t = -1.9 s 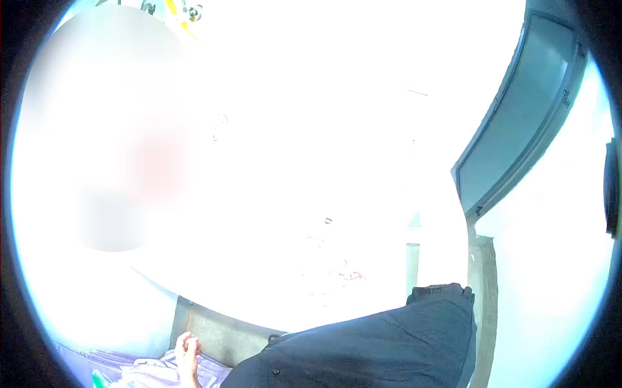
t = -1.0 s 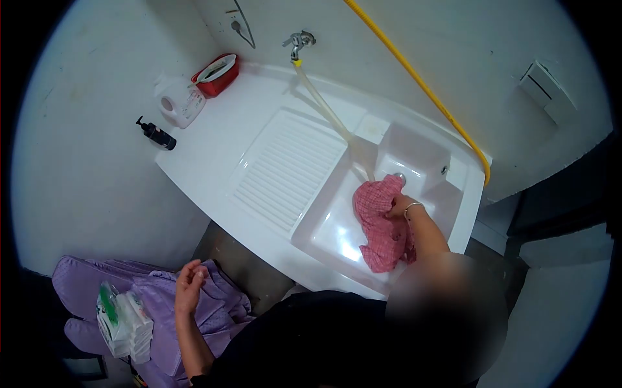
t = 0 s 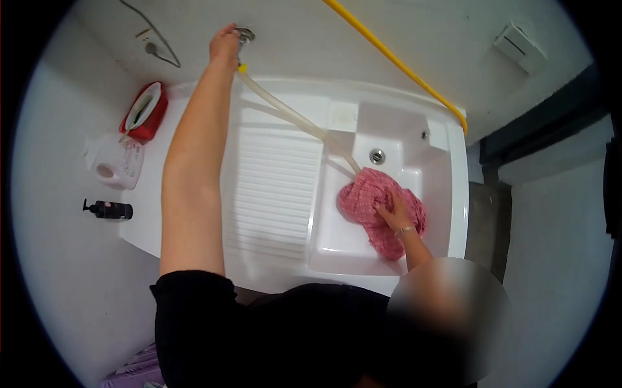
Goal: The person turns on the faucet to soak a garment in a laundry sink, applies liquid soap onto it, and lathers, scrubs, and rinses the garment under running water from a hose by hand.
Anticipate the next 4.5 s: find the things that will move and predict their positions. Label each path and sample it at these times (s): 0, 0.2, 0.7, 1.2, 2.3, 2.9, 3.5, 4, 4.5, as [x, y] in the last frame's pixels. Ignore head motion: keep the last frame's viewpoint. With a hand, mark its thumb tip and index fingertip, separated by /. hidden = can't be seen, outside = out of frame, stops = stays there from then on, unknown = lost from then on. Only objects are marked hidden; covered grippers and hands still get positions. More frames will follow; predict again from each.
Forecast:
red plaid garment: [381, 210] [381, 206] [386, 206] [407, 180] [380, 186] [386, 192] [374, 183] [388, 198] [374, 195]
translucent faucet hose: [303, 122] [303, 122] [303, 122] [309, 123] [325, 119] stops
left hand: [239, 30]/[236, 24] [237, 28]/[237, 21] [351, 123]/[350, 119] [359, 177]/[359, 170] [365, 183]/[353, 161] [368, 194]/[359, 181] [366, 191]/[354, 169] [369, 204]/[362, 209] [363, 211]/[354, 189]
right hand: [376, 208]/[390, 189] [365, 204]/[379, 183] [378, 200]/[392, 177] [411, 174]/[418, 161] [377, 180]/[379, 169] [385, 185]/[387, 175] [372, 172]/[373, 173] [405, 174]/[400, 173] [378, 194]/[378, 184]

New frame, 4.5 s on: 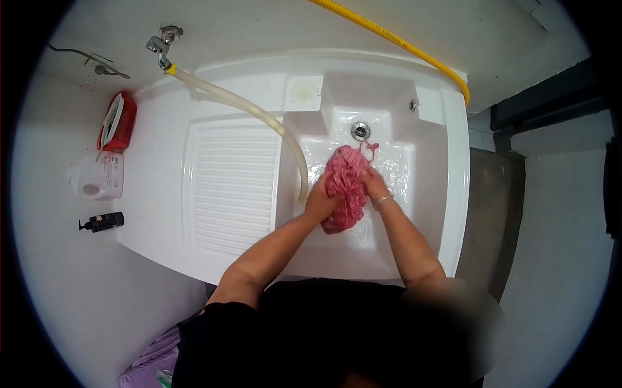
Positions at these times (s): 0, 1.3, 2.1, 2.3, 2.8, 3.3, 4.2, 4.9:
red plaid garment: [345, 186] [351, 182] [350, 158] [347, 184] [358, 148] [352, 186] [353, 165] [345, 178]
left hand: [340, 200]/[329, 175] [351, 183]/[346, 171] [345, 126]/[343, 135] [353, 169]/[342, 157] [344, 129]/[344, 132] [347, 187]/[341, 177] [351, 171]/[341, 151] [341, 184]/[325, 160]
right hand: [359, 178]/[360, 165] [360, 179]/[362, 170] [365, 145]/[365, 141] [359, 177]/[361, 167] [381, 151]/[384, 144] [364, 182]/[375, 164] [370, 166]/[365, 154] [353, 159]/[352, 150]

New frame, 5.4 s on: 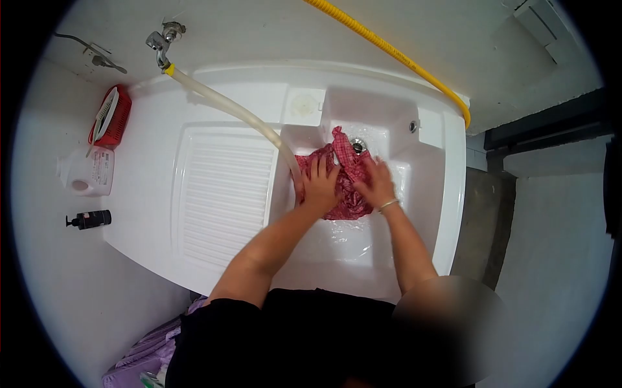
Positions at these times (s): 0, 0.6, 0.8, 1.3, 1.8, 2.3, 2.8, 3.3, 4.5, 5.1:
red plaid garment: [340, 181] [348, 181] [343, 207] [344, 196] [356, 172] [347, 186] [340, 202] [358, 201] [349, 224] [346, 198]
left hand: [339, 188]/[336, 175] [353, 170]/[342, 151] [344, 209]/[342, 191] [352, 183]/[343, 165] [349, 162]/[338, 158] [348, 164]/[340, 161] [171, 29]/[152, 21] [157, 75]/[144, 72] [353, 200]/[356, 202] [334, 247]/[328, 242]
right hand: [359, 186]/[367, 164] [362, 189]/[366, 185] [355, 202]/[357, 188] [363, 194]/[361, 182] [358, 185]/[354, 174] [352, 172]/[355, 167] [318, 220]/[326, 186] [362, 192]/[362, 180] [350, 203]/[354, 197] [382, 182]/[397, 167]

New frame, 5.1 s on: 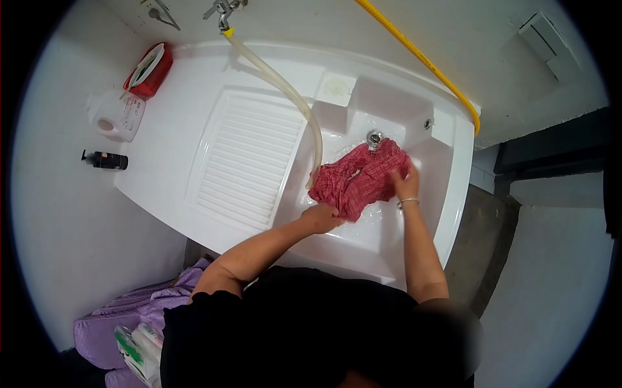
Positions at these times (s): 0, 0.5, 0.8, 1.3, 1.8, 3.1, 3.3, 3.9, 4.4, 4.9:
red plaid garment: [360, 178] [372, 173] [364, 158] [394, 132] [359, 181] [348, 198] [355, 171] [352, 191] [369, 167] [388, 162]
left hand: [342, 222]/[336, 217] [336, 202]/[335, 200] [293, 142]/[301, 139] [319, 120]/[328, 97] [346, 202]/[346, 187] [343, 183]/[333, 169] [339, 176]/[337, 166] [355, 199]/[347, 184] [321, 148]/[328, 141] [340, 201]/[343, 191]
right hand: [394, 172]/[409, 161] [405, 150]/[405, 136] [448, 133]/[446, 125] [486, 130]/[484, 117] [382, 177]/[386, 164] [354, 177]/[358, 172] [378, 158]/[373, 149] [368, 184]/[373, 172] [450, 145]/[451, 137] [454, 160]/[451, 153]

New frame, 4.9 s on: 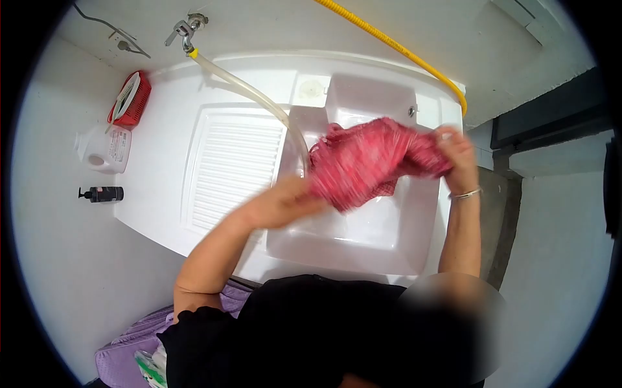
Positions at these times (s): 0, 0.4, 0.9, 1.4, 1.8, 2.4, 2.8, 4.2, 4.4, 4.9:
red plaid garment: [367, 161] [353, 185] [369, 137] [360, 182] [352, 176] [350, 179] [349, 182] [360, 177] [364, 172] [365, 169]
left hand: [321, 209]/[325, 198] [345, 201]/[341, 193] [346, 171]/[345, 163] [346, 193]/[334, 188] [343, 172]/[349, 162] [346, 248]/[354, 234] [341, 245]/[343, 224] [320, 171]/[322, 168] [317, 159]/[319, 155] [340, 228]/[339, 209]
right hand: [440, 148]/[436, 140] [363, 162]/[368, 153] [401, 135]/[386, 122] [349, 232]/[347, 223] [365, 173]/[363, 175] [391, 162]/[393, 152] [361, 158]/[361, 151] [410, 172]/[403, 162] [421, 158]/[416, 147] [423, 149]/[421, 139]

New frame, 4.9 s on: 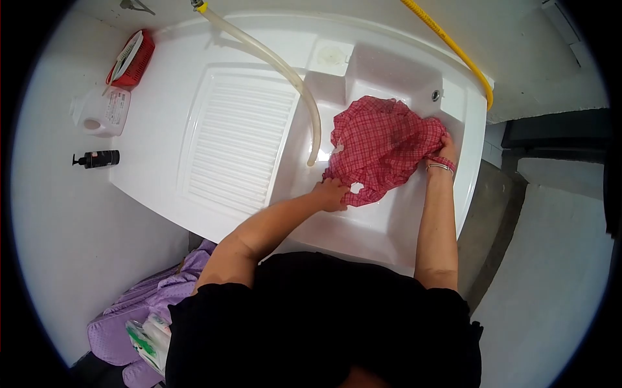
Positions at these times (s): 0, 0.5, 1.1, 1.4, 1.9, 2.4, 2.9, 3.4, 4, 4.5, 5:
red plaid garment: [379, 147] [386, 150] [375, 148] [364, 155] [359, 166] [360, 164] [372, 168] [365, 173] [361, 180] stops
black pump bottle: [97, 158] [97, 158] [97, 158] [97, 158] [97, 158] [97, 158] [98, 158] [98, 150] [366, 173] [347, 162] [351, 162]
left hand: [345, 206]/[346, 186] [339, 159]/[337, 153] [314, 107]/[318, 109] [319, 159]/[315, 144] [340, 222]/[346, 205] [136, 156]/[133, 150] [94, 156]/[85, 171] [95, 152]/[87, 148] [354, 193]/[366, 163] [355, 175]/[351, 151] [355, 170]/[350, 149]
right hand: [442, 137]/[441, 126] [452, 147]/[451, 139] [377, 183]/[381, 164] [379, 200]/[375, 195] [390, 177]/[390, 164] [374, 197]/[376, 187] [390, 215]/[392, 209] [380, 227]/[384, 220] [379, 161]/[381, 149] [334, 139]/[330, 128] [334, 143]/[328, 129]

